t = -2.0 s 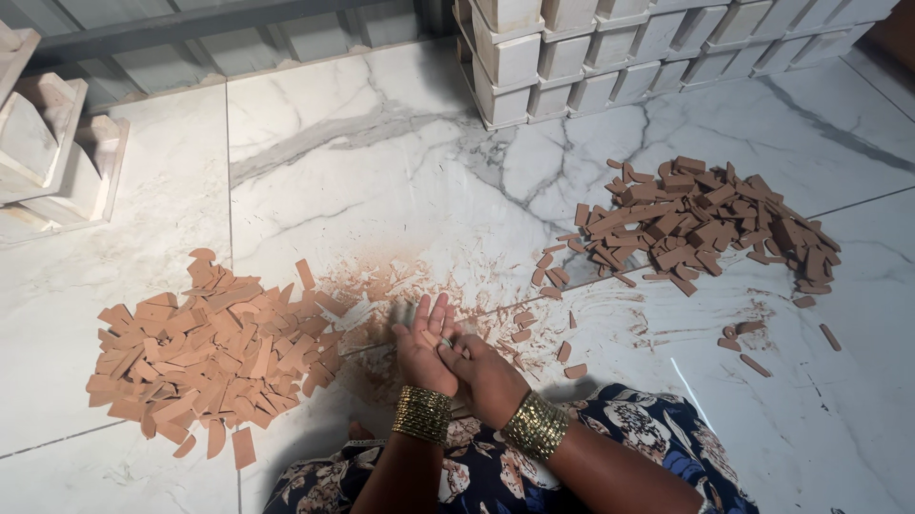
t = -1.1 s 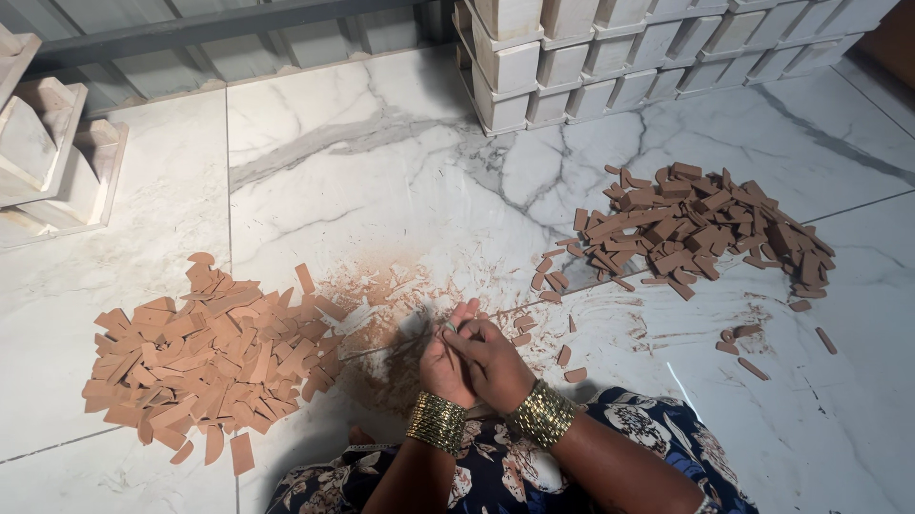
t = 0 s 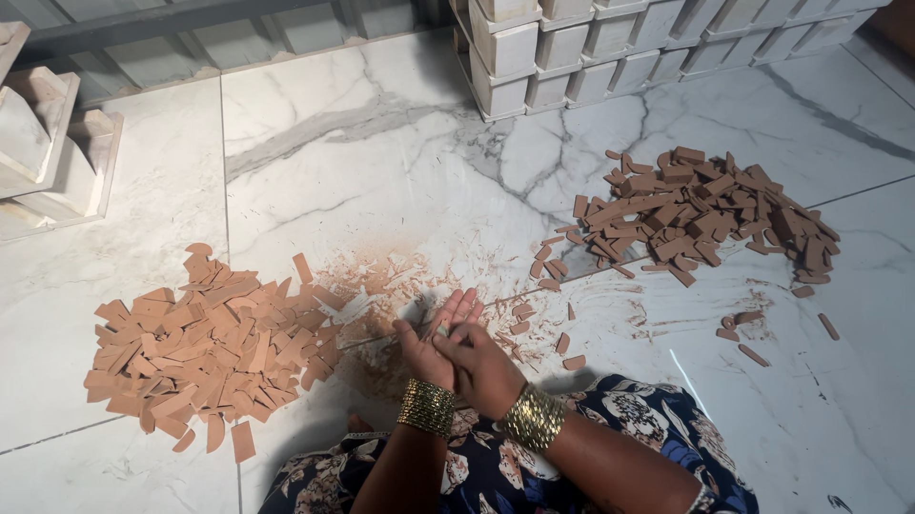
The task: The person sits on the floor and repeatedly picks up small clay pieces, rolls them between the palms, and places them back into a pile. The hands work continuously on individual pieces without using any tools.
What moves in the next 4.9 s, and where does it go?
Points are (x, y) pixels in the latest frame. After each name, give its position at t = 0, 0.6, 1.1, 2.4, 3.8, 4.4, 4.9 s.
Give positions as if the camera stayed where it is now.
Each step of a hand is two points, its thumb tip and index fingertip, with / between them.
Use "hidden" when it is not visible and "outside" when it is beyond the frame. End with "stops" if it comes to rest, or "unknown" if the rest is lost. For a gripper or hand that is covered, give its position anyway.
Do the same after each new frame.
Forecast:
small oblong clay piece: hidden hidden hidden hidden (474, 324) (465, 348) (465, 342)
left hand: (390, 321)/(462, 295) (403, 316)/(473, 297) (408, 308)/(481, 290) (229, 338)/(232, 331) (431, 327)/(468, 306) (411, 329)/(456, 302) (411, 328)/(444, 300)
right hand: (456, 358)/(433, 335) (465, 361)/(445, 333) (465, 362)/(448, 337) (355, 340)/(347, 321) (487, 345)/(489, 319) (476, 370)/(463, 337) (473, 368)/(461, 336)

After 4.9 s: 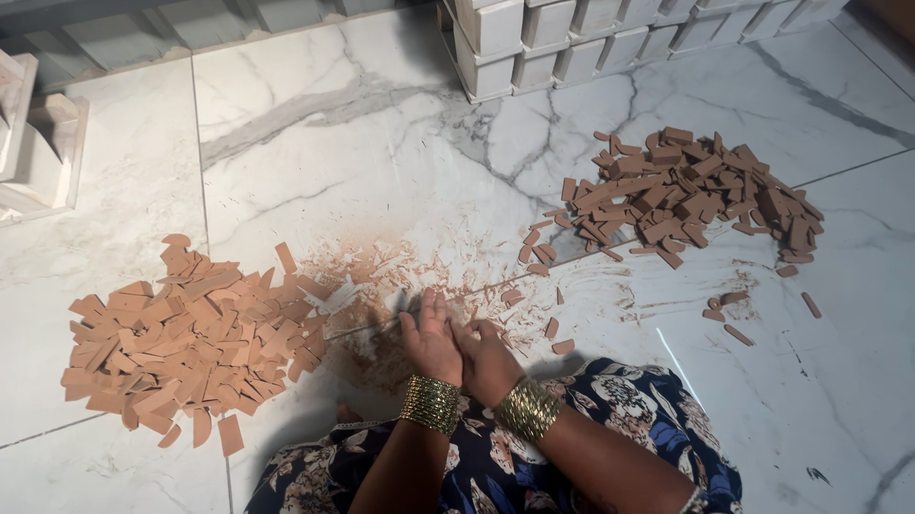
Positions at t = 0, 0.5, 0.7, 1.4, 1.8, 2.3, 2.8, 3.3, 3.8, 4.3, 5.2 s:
left hand: (400, 316)/(433, 287) (391, 313)/(420, 286) (391, 314)/(416, 285) (388, 310)/(410, 288) (382, 310)/(413, 278) (399, 306)/(442, 273) (386, 310)/(437, 272) (403, 299)/(443, 275) (391, 306)/(433, 278) (391, 309)/(442, 284) (383, 306)/(442, 280)
right hand: (463, 354)/(450, 323) (460, 361)/(446, 331) (459, 363)/(444, 334) (453, 378)/(439, 336) (451, 354)/(438, 321) (469, 338)/(458, 306) (463, 353)/(451, 322) (462, 335)/(458, 304) (466, 361)/(441, 329) (459, 359)/(437, 327) (456, 360)/(439, 324)

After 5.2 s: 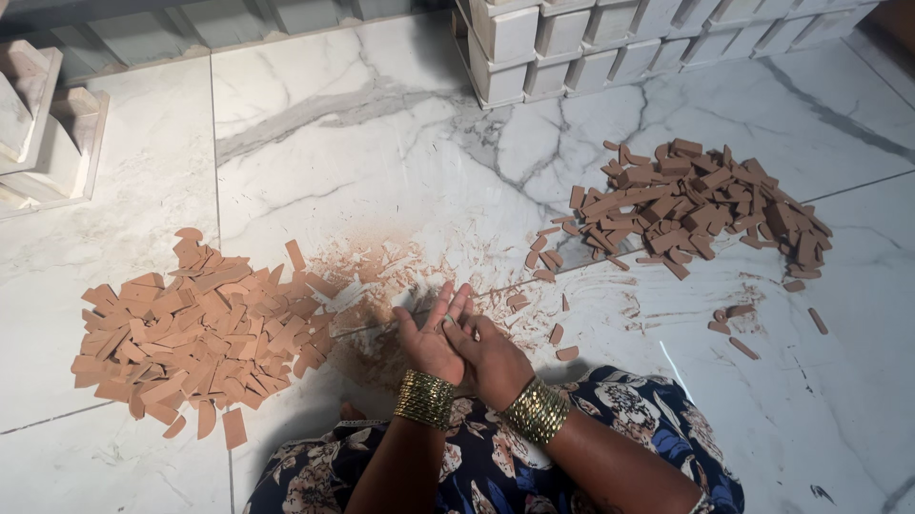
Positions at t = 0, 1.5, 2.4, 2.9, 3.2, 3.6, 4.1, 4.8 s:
small oblong clay piece: (455, 327) (357, 316) hidden hidden hidden hidden hidden hidden
small rectangular clay piece: (516, 300) (516, 300) (516, 300) (516, 300) (520, 302) (517, 303) (447, 315) (437, 320)
left hand: (390, 306)/(449, 283) (317, 302)/(338, 294) (375, 292)/(373, 271) (453, 322)/(455, 309) (462, 326)/(464, 311) (466, 316)/(467, 302) (431, 310)/(466, 289) (409, 309)/(436, 287)
right hand: (461, 363)/(445, 326) (381, 347)/(370, 312) (550, 323)/(555, 308) (536, 330)/(547, 310) (534, 327)/(539, 301) (531, 329)/(541, 300) (488, 316)/(480, 290) (455, 341)/(442, 313)

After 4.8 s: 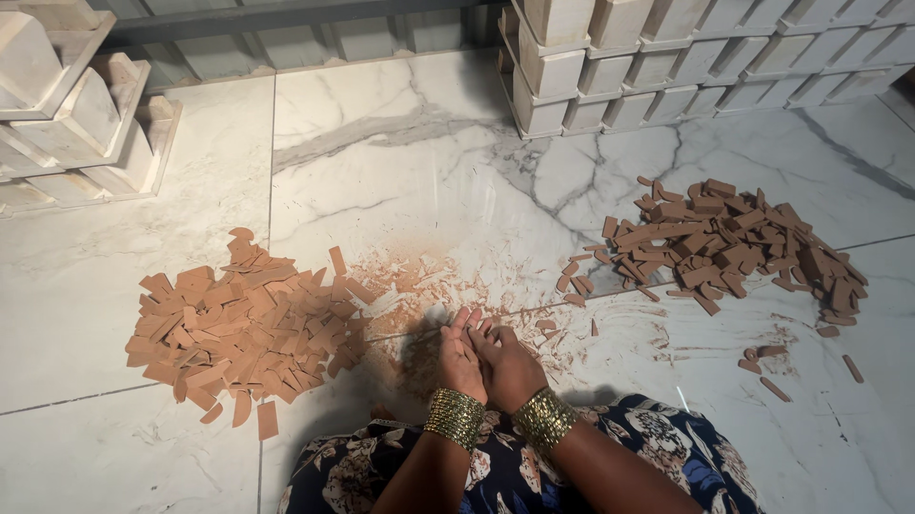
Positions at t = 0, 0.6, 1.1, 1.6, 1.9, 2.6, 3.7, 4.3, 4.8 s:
small rectangular clay piece: (476, 333) (460, 342) (459, 346) (471, 351) (474, 339) (474, 339) (472, 342) (486, 332) (481, 341)
left hand: (436, 326)/(463, 307) (410, 325)/(441, 303) (408, 321)/(444, 311) (430, 320)/(472, 303) (418, 325)/(469, 304) (406, 329)/(464, 307) (411, 328)/(474, 312) (439, 326)/(480, 304) (441, 329)/(491, 312)
right hand: (480, 361)/(470, 333) (466, 378)/(450, 350) (478, 382)/(462, 357) (478, 375)/(457, 344) (481, 368)/(463, 340) (474, 366)/(462, 338) (478, 361)/(462, 334) (482, 356)/(493, 316) (485, 353)/(476, 324)

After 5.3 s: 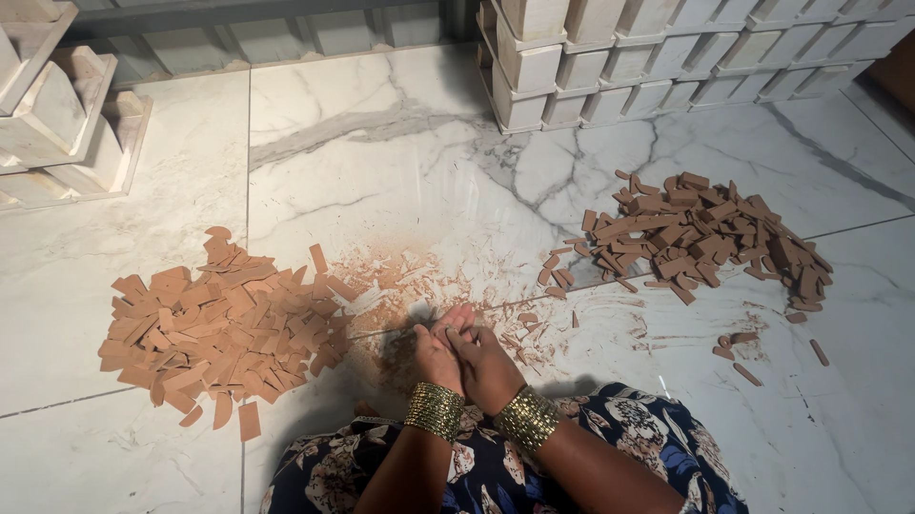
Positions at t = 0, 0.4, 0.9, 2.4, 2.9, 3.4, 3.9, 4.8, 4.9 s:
small rectangular clay piece: (455, 337) (448, 335) (396, 324) hidden hidden hidden hidden hidden hidden
brown oblong clay piece: (560, 280) (560, 280) (560, 280) (556, 275) (513, 291) (493, 338) (475, 331) stops
left hand: (412, 324)/(459, 305) (414, 316)/(458, 296) (359, 314)/(393, 292) (461, 342)/(466, 335) (452, 320)/(470, 307) (456, 313)/(484, 299) (450, 320)/(486, 305) (454, 316)/(451, 299) (454, 317)/(450, 303)
right hand: (461, 357)/(446, 330) (465, 357)/(448, 327) (423, 358)/(398, 338) (552, 294)/(559, 272) (499, 313)/(500, 301) (499, 350)/(498, 315) (493, 360)/(471, 330) (488, 355)/(476, 321) (485, 356)/(475, 322)

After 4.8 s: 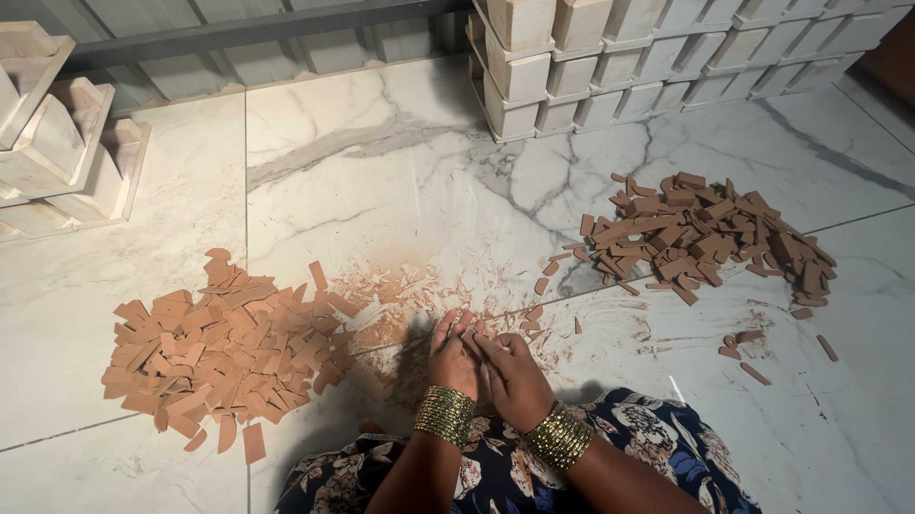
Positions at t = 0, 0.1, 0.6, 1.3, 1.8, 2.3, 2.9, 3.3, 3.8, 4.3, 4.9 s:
brown oblong clay piece: (470, 340) (469, 343) (466, 342) (464, 350) (466, 349) (455, 360) (459, 349) (463, 347) (469, 347) (460, 357) (465, 351)
left hand: (456, 327)/(453, 310) (456, 328)/(452, 314) (440, 329)/(480, 313) (425, 336)/(467, 319) (432, 338)/(473, 320) (415, 336)/(456, 316) (437, 332)/(474, 316) (447, 324)/(456, 319) (444, 330)/(456, 322) (431, 341)/(449, 330) (431, 335)/(453, 324)
right hand: (491, 366)/(477, 332) (489, 366)/(477, 333) (479, 367)/(465, 338) (474, 379)/(458, 348) (478, 370)/(462, 342) (472, 383)/(454, 354) (475, 363)/(460, 335) (489, 355)/(479, 328) (476, 366)/(467, 340) (472, 375)/(459, 347) (470, 373)/(461, 344)

